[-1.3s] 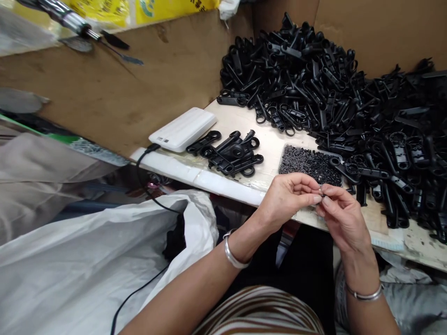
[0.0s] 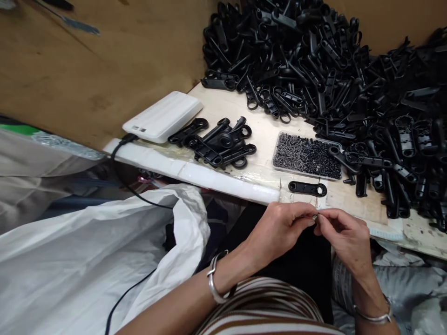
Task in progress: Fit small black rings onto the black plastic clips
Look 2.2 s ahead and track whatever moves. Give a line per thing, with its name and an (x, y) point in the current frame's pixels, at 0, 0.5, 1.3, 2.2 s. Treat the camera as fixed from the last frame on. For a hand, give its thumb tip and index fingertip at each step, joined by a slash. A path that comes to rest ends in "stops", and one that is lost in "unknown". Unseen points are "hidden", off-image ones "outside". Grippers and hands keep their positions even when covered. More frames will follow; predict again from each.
black plastic clip with loop: (307, 188) (307, 188) (313, 196) (308, 187)
small black ring with spring: (316, 217) (317, 206) (320, 195) (328, 206)
left hand: (310, 221)/(320, 224) (305, 206)/(311, 206) (300, 199)/(305, 196) (300, 194)/(299, 198)
right hand: (321, 216)/(317, 219) (322, 209)/(319, 211) (325, 199)/(320, 202) (332, 207)/(330, 209)

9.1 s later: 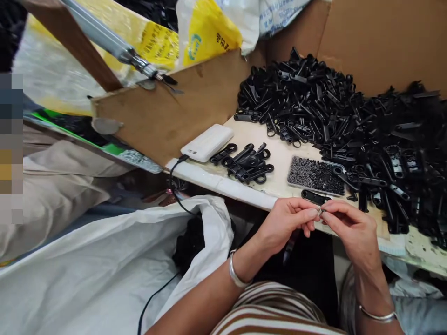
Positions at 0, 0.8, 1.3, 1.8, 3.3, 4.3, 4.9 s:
black plastic clip with loop: (315, 197) (315, 197) (315, 197) (319, 200) (319, 206) (320, 207) (322, 203)
small black ring with spring: (321, 212) (319, 213) (317, 221) (334, 211) (323, 208) hidden hidden
left hand: (323, 212)/(318, 216) (325, 214)/(319, 217) (321, 220)/(320, 224) (311, 200)/(309, 202) (311, 212)/(308, 217) (312, 213)/(307, 218) (311, 208)/(314, 213)
right hand: (325, 214)/(325, 213) (324, 215)/(318, 217) (322, 220)/(319, 224) (337, 212)/(335, 215) (328, 209)/(324, 209) (330, 210)/(327, 218) (334, 209)/(343, 198)

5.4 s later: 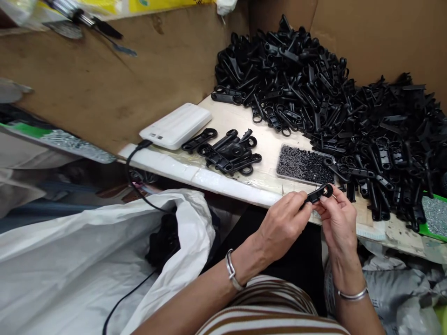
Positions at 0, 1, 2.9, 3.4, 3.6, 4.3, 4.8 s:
black plastic clip with loop: (316, 195) (217, 124) hidden hidden hidden hidden hidden
black plastic clip with loop: hidden hidden hidden hidden (266, 156) (308, 178) (304, 178)
left hand: (305, 209)/(310, 210) (213, 136)/(219, 138) (233, 163)/(234, 167) (206, 146)/(212, 135) (287, 198)/(294, 191) (280, 173)/(289, 162) (284, 177)/(291, 164)
right hand: (320, 195)/(327, 187) (315, 200)/(316, 187) unknown

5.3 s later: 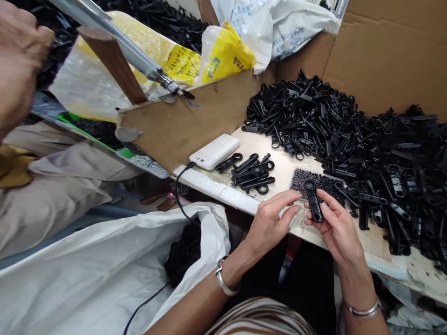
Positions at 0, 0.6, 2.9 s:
left hand: (296, 207)/(302, 198) (300, 214)/(312, 199) (254, 187)/(266, 177)
right hand: (320, 204)/(317, 192) (321, 212)/(312, 207) (313, 221)/(314, 217)

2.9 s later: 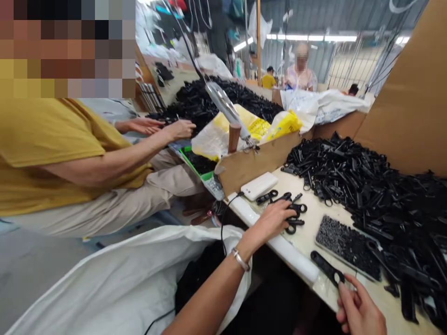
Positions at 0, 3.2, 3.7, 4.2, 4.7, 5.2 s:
black plastic clip with loop: (327, 268) (335, 277) (335, 277) (339, 279) (336, 278) (336, 278)
black plastic clip with loop: hidden (306, 220) (301, 211) stops
left hand: (286, 225)/(297, 217) (301, 224)/(314, 224) (318, 263)/(318, 260) (325, 266)/(318, 264) (332, 268)/(326, 271) (326, 255)/(322, 268)

